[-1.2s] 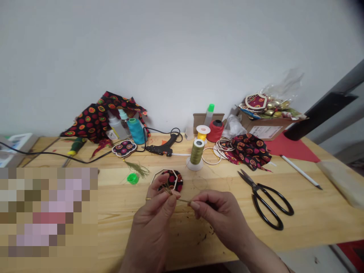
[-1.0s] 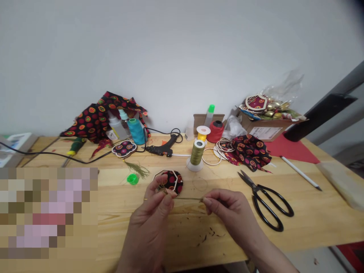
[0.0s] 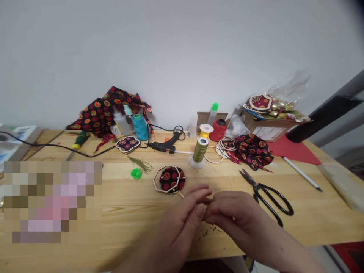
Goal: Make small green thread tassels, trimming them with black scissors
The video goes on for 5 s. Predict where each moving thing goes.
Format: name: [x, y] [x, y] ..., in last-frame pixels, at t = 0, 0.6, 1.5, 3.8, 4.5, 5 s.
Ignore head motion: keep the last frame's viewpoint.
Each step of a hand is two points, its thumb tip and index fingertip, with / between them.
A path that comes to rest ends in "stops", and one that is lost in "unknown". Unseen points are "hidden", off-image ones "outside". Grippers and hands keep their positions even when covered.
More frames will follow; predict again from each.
black scissors: [264, 194] [264, 194] [264, 194] [222, 232] [222, 231] [226, 230]
green thread tassel bundle: [207, 202] [203, 212] [202, 205] [197, 205] [197, 207] [190, 199]
left hand: [200, 208]/[211, 192] [207, 212]/[217, 205] [201, 205]/[208, 206] [196, 204]/[205, 206] [197, 205]/[204, 212] [191, 197]/[195, 197]
right hand: [207, 213]/[209, 231] [207, 209]/[207, 221] [226, 180]/[219, 181] [214, 261]/[212, 251] [211, 251]/[219, 253] unknown

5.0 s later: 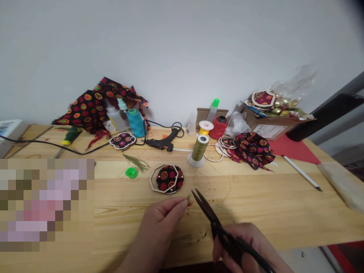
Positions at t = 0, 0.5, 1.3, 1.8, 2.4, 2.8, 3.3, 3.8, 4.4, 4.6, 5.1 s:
black scissors: [227, 234] [232, 233] [257, 194] [262, 195] stops
green thread tassel bundle: [189, 200] [184, 193] [184, 195] [174, 189] [187, 188] [197, 192] [198, 195] [197, 195] [195, 194] [198, 196] [200, 199]
left hand: [190, 199]/[194, 197] [185, 194]/[189, 195] [183, 194]/[187, 196] [174, 192]/[178, 194] [187, 189]/[191, 192] [197, 193]/[201, 194] [197, 198]/[201, 194] [197, 199]/[199, 197] [196, 195]/[202, 200] [198, 198]/[204, 205] [202, 200]/[208, 203]

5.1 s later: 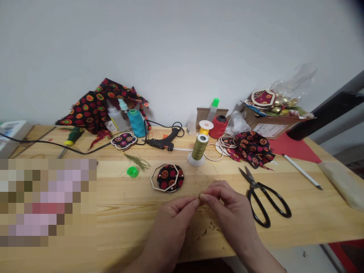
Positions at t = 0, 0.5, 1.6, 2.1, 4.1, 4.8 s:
green thread tassel bundle: [200, 197] [200, 197] [200, 199] [201, 201] [203, 202] [217, 196]
left hand: [201, 199]/[208, 201] [200, 199]/[207, 205] [200, 200]/[206, 210] [202, 202]/[210, 203] unknown
right hand: [203, 194]/[203, 200] [201, 203]/[201, 196] [203, 201]/[205, 203] [203, 197]/[205, 205] [203, 202]/[207, 204] [230, 179]/[234, 182]

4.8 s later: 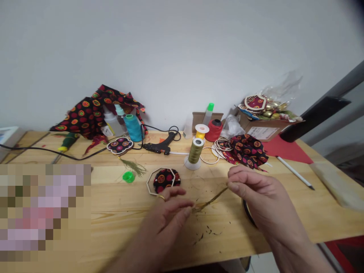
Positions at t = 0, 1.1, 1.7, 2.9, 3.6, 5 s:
green thread tassel bundle: [212, 199] [203, 203] [188, 199] [185, 193] [196, 209] [198, 210]
left hand: [188, 206]/[195, 207] [201, 204]/[206, 208] [188, 197]/[189, 197] [146, 188]/[146, 188] [125, 198]/[137, 194] [191, 211]/[194, 233]
right hand: [224, 182]/[228, 184] [208, 200]/[195, 174] [187, 211]/[179, 187] [212, 190]/[211, 198] [213, 209]/[211, 220] [211, 195]/[202, 197]

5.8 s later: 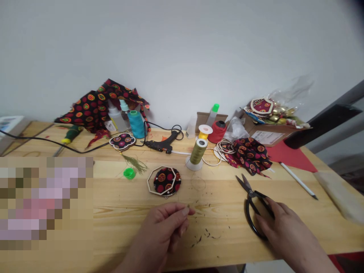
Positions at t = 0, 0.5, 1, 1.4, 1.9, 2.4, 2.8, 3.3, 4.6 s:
black scissors: [258, 203] [244, 217] [219, 243] [218, 242] [219, 243] [221, 243] [212, 251] [246, 211] [255, 203]
green thread tassel bundle: [191, 209] [189, 207] [194, 217] [191, 216] [191, 214] [183, 203] [183, 201] [177, 198] [175, 205]
left hand: [191, 206]/[195, 214] [189, 206]/[192, 212] [196, 213]/[195, 230] [193, 213]/[193, 230] [192, 214]/[190, 232] [184, 205]/[187, 211] [186, 201]/[190, 208] [179, 197]/[179, 203] [179, 204]/[178, 213]

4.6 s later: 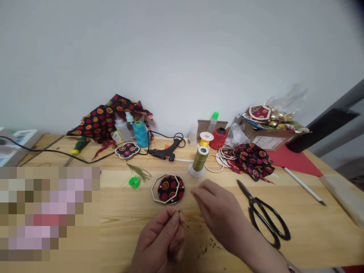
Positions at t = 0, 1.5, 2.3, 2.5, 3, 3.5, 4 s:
green thread tassel bundle: [180, 213] [176, 210] [189, 218] [185, 213] [192, 215] [191, 219] [191, 219]
left hand: [184, 212]/[183, 221] [179, 208]/[179, 219] [192, 205]/[191, 214] [188, 203]/[186, 209] [196, 208]/[199, 218] stops
right hand: [200, 195]/[188, 193] [259, 223]/[239, 209] [197, 229]/[192, 235] [206, 219]/[207, 230] [206, 222]/[200, 227] [200, 232]/[195, 244] [199, 236]/[194, 248]

